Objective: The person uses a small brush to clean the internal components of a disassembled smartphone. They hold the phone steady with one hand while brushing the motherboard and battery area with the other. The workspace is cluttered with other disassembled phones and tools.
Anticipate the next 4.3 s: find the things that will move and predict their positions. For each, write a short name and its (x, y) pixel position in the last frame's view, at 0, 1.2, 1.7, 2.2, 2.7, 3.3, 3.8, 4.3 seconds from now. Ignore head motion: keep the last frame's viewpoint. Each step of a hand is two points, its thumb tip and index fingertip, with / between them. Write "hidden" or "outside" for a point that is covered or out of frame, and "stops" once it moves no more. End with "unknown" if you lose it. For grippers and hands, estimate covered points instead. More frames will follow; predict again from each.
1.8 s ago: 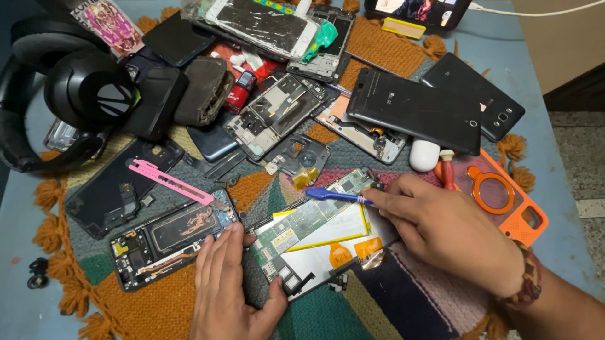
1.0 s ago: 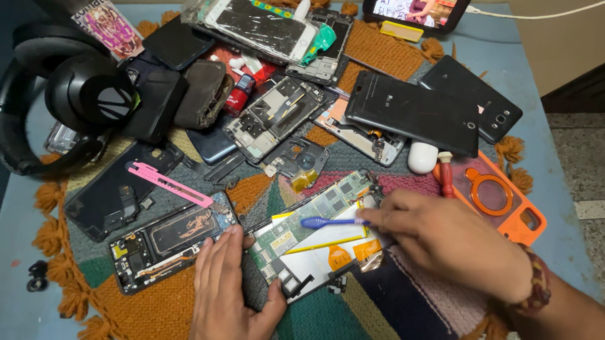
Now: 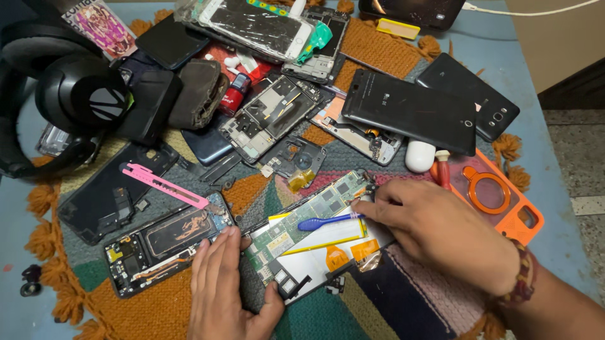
blue toothbrush: (338, 218) (347, 206) (351, 208) (345, 210) (366, 195) (360, 195) (344, 211) (341, 218)
left hand: (269, 285)/(229, 230) (270, 284)/(232, 230) (270, 285)/(233, 230) (271, 284)/(234, 229) (270, 285)/(232, 231) (269, 285)/(248, 234) (269, 285)/(259, 238) (269, 286)/(259, 238)
right hand: (393, 223)/(363, 204) (397, 210)/(366, 194) (399, 215)/(367, 197) (402, 217)/(368, 195) (427, 203)/(382, 180) (415, 207)/(380, 185) (397, 214)/(362, 203) (397, 225)/(359, 207)

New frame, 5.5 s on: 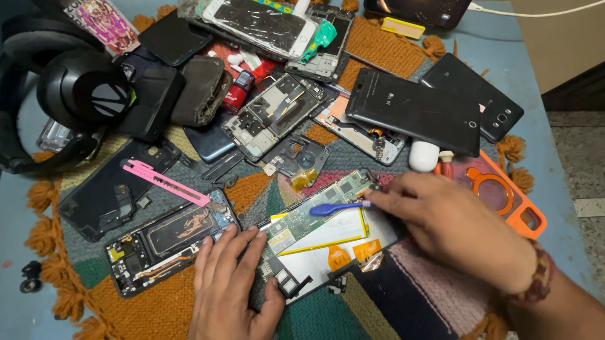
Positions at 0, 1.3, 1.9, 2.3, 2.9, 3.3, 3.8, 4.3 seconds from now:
blue toothbrush: (350, 206) (347, 212) (337, 221) (344, 215) (353, 214) (357, 209) (347, 217) (353, 216)
right hand: (402, 218)/(365, 197) (396, 222)/(367, 207) (388, 235)/(356, 214) (393, 232)/(367, 212) (399, 233)/(368, 211) (409, 225)/(373, 208) (412, 227)/(372, 208) (406, 217)/(374, 203)

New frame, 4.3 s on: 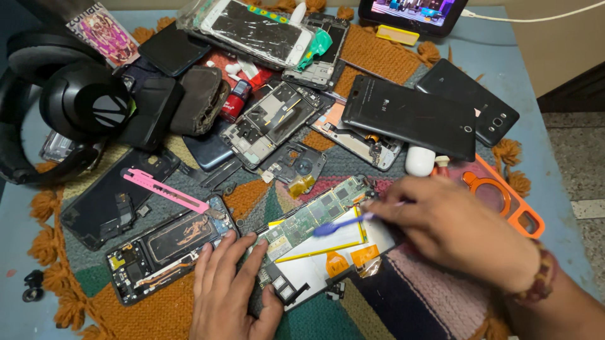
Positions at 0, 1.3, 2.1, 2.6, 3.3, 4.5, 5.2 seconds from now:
blue toothbrush: (351, 222) (365, 195) (361, 204) (356, 206) (341, 226) (336, 223) (332, 231)
right hand: (403, 223)/(371, 209) (411, 204)/(374, 182) (410, 210)/(375, 191) (408, 222)/(372, 203) (400, 235)/(361, 216) (394, 236)/(355, 215) (390, 243)/(350, 221)

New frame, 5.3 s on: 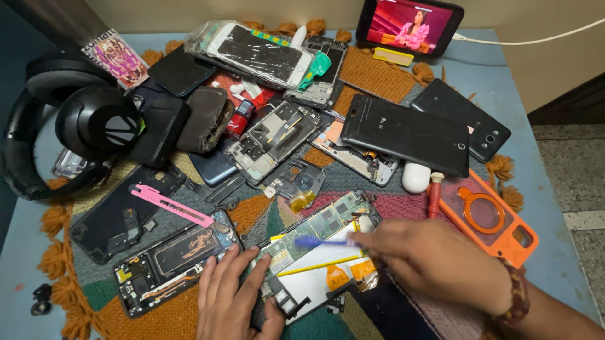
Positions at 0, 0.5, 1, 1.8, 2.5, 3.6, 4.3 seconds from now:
blue toothbrush: (334, 244) (334, 247) (338, 235) (340, 228) (329, 253) (332, 250) (332, 229)

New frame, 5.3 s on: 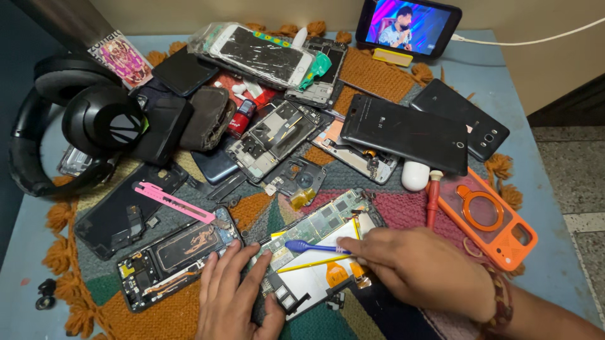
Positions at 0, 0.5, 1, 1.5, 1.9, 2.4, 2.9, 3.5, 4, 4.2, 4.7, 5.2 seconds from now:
blue toothbrush: (324, 248) (323, 247) (325, 245) (332, 225) (324, 247) (323, 252) (328, 237) (325, 244) (331, 230) (329, 232) (330, 236) (338, 237)
right hand: (371, 261)/(339, 239) (371, 261)/(341, 238) (371, 265)/(342, 243) (374, 255)/(350, 232) (370, 260)/(341, 238) (372, 264)/(342, 242) (373, 260)/(342, 237) (372, 260)/(343, 235) (376, 259)/(346, 235) (377, 256)/(349, 231) (376, 255)/(351, 231) (393, 256)/(359, 231)

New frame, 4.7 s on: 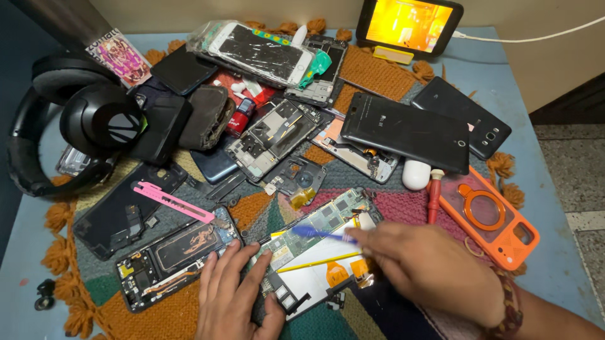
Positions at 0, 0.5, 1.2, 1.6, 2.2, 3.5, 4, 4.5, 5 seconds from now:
blue toothbrush: (330, 236) (338, 237) (346, 219) (338, 237) (341, 234) (342, 229) (346, 219) (347, 217) (338, 237)
right hand: (376, 255)/(351, 231) (393, 256)/(359, 231) (388, 247)/(362, 223) (386, 255)/(357, 230) (391, 252)/(360, 228) (388, 254)/(360, 232) (385, 248)/(363, 224) (386, 245)/(362, 219) (384, 253)/(359, 230)

